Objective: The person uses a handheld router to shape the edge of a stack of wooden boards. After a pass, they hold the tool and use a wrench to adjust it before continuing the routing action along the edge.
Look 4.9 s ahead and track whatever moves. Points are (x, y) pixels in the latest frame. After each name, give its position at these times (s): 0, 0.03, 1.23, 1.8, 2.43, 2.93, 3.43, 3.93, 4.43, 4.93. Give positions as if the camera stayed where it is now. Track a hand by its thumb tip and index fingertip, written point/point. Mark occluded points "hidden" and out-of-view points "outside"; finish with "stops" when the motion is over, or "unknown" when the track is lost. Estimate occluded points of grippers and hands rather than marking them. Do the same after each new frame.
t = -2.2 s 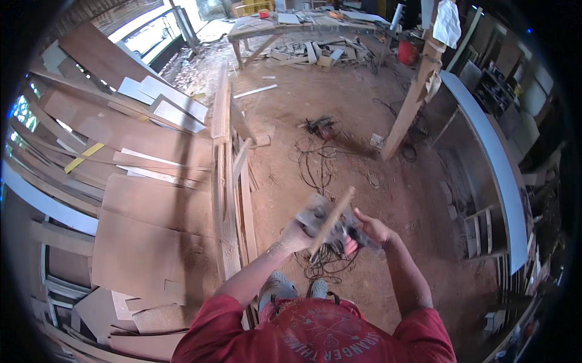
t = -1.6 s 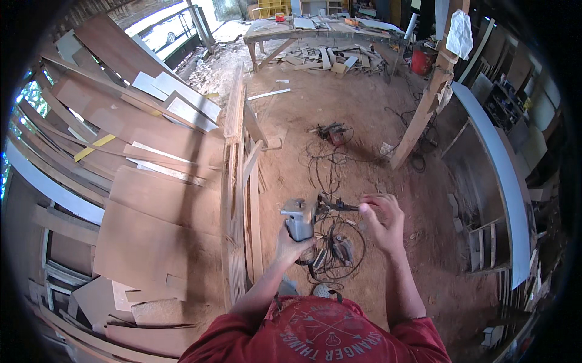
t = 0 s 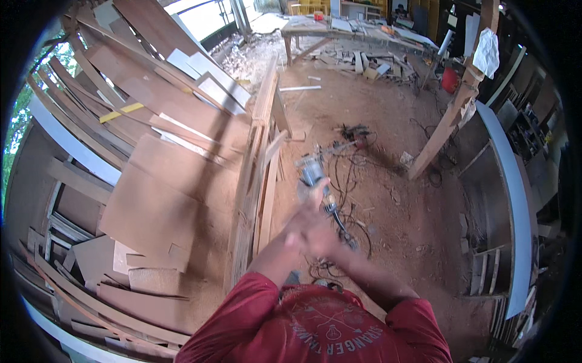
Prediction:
grey corded handheld router with wooden fence: (313, 176) (313, 176) (287, 222) (292, 228) (300, 230) (300, 230) (300, 230) (299, 231) (296, 234) (299, 235)
metal locking pliers (wrench): (338, 148) (337, 148) (326, 205) (337, 213) (346, 221) (344, 222) (343, 223) (341, 225) stops
left hand: (326, 181)/(313, 180) (327, 181)/(316, 180) (302, 231)/(287, 219) (308, 241)/(289, 217) (315, 245)/(297, 220) (316, 247)/(296, 218) (313, 246)/(298, 221) (311, 248)/(297, 223) stops
right hand: (281, 249)/(279, 228) (287, 238)/(289, 218) (377, 243)/(361, 245) (334, 214)/(337, 211) (342, 222)/(354, 228) (342, 226)/(344, 223) (344, 227)/(345, 224) (341, 229)/(342, 224) (338, 232)/(339, 228) (341, 233)/(342, 230)

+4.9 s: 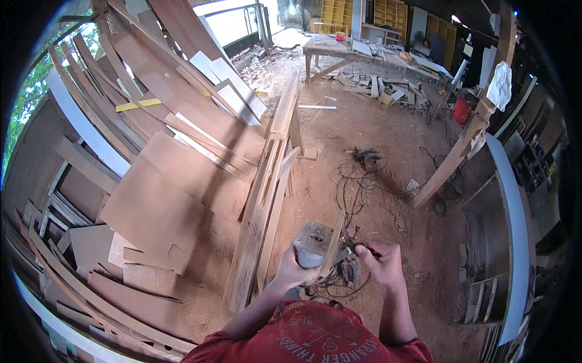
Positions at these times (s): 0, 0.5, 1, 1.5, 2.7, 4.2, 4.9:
grey corded handheld router with wooden fence: (312, 249) (314, 248) (314, 249) (315, 249) (326, 261) (325, 251) (321, 229)
metal locking pliers (wrench): (358, 245) (361, 248) (361, 247) (362, 247) (367, 271) (369, 265) (373, 243)
left hand: (323, 266)/(309, 240) (324, 267)/(311, 240) (324, 267)/(311, 242) (323, 267)/(311, 242) (317, 271)/(320, 245) (325, 271)/(322, 244) (328, 254)/(321, 222)
right hand: (357, 249)/(358, 247) (361, 250)/(361, 248) (361, 250)/(361, 248) (362, 249)/(362, 248) (372, 284)/(377, 280) (374, 268)/(375, 263) (383, 240)/(373, 233)

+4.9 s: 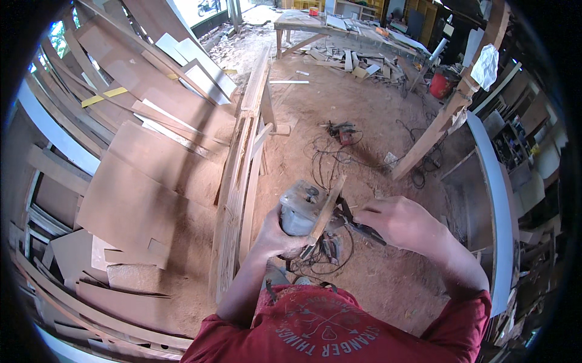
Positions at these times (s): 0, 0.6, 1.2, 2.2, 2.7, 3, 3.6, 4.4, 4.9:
grey corded handheld router with wooden fence: (301, 212) (291, 202) (287, 206) (286, 210) (286, 210) (286, 209) (296, 215) (305, 228) (312, 235)
metal locking pliers (wrench): (360, 227) (359, 203) (355, 206) (355, 210) (356, 209) (354, 209) (350, 214) (351, 227) (354, 234)
left hand: (311, 240)/(301, 204) (306, 226)/(290, 196) (304, 228)/(284, 197) (304, 232)/(282, 202) unknown
right hand: (371, 224)/(359, 217) (376, 217)/(376, 207) (370, 219)/(373, 209) (370, 223)/(373, 214) (371, 221)/(374, 212) (372, 220)/(373, 211) (358, 220)/(365, 211) (349, 232)/(343, 223) (350, 227)/(351, 231)

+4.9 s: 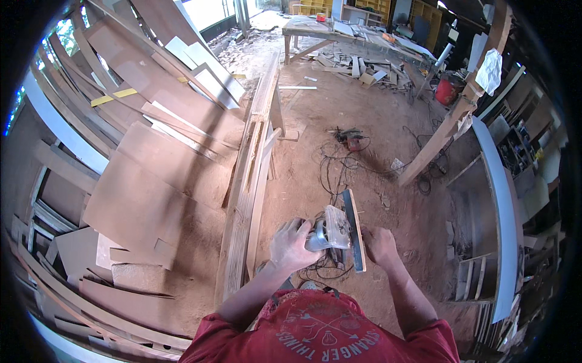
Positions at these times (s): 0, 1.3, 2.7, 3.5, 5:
grey corded handheld router with wooden fence: (323, 236) (293, 201) (305, 232) (281, 227) (265, 187)
metal locking pliers (wrench): (364, 236) (302, 163) hidden (313, 198) hidden
left hand: (319, 246)/(311, 224) (307, 199)/(298, 200) (303, 231)/(306, 206) (263, 234)/(275, 207) (256, 255)/(237, 237)
right hand: (360, 230)/(360, 233) (312, 291)/(311, 279) (288, 250)/(293, 227) (278, 242)/(279, 219) (250, 188)/(259, 182)

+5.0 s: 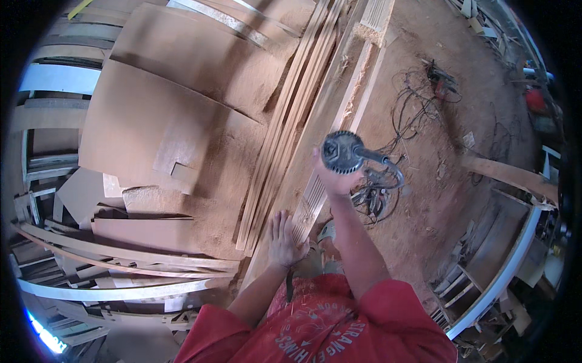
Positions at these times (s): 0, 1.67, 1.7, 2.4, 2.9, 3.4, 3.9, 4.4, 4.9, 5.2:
grey corded handheld router with wooden fence: (343, 154) (379, 61) (382, 57) (359, 140) (366, 138) (388, 39) (392, 28) (370, 118) (335, 178) (326, 184)
metal locking pliers (wrench): hidden (403, 99) (403, 98) hidden hidden hidden hidden hidden (369, 180) (367, 184)
right hand: (322, 150)/(335, 140) (344, 61)/(366, 55) (347, 58)/(369, 53) (320, 132)/(358, 120) (323, 132)/(350, 118) (356, 38)/(378, 39) (360, 30)/(385, 30) (329, 115)/(358, 99) (307, 163)/(330, 148) (301, 165)/(327, 149)

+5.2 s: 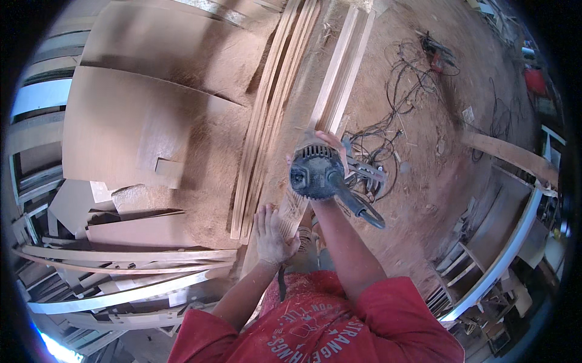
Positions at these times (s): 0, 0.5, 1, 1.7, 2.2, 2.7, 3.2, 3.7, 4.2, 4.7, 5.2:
grey corded handheld router with wooden fence: (317, 172) (350, 102) (349, 95) (352, 77) (349, 119) (338, 123) (330, 132) (343, 95) (322, 132) (340, 85) (312, 143)
metal locking pliers (wrench): (366, 171) (378, 141) (371, 167) (369, 174) (367, 178) (368, 163) (371, 155) (374, 148) (362, 187) (379, 144) (356, 198)
right hand: (288, 151)/(318, 132) (301, 109)/(339, 89) (302, 114)/(333, 102) (310, 95)/(339, 79) (305, 133)/(341, 109) (298, 133)/(338, 106) (291, 148)/(313, 132) (301, 112)/(329, 95) (286, 150)/(310, 135) (299, 106)/(328, 90) (281, 162)/(304, 148)

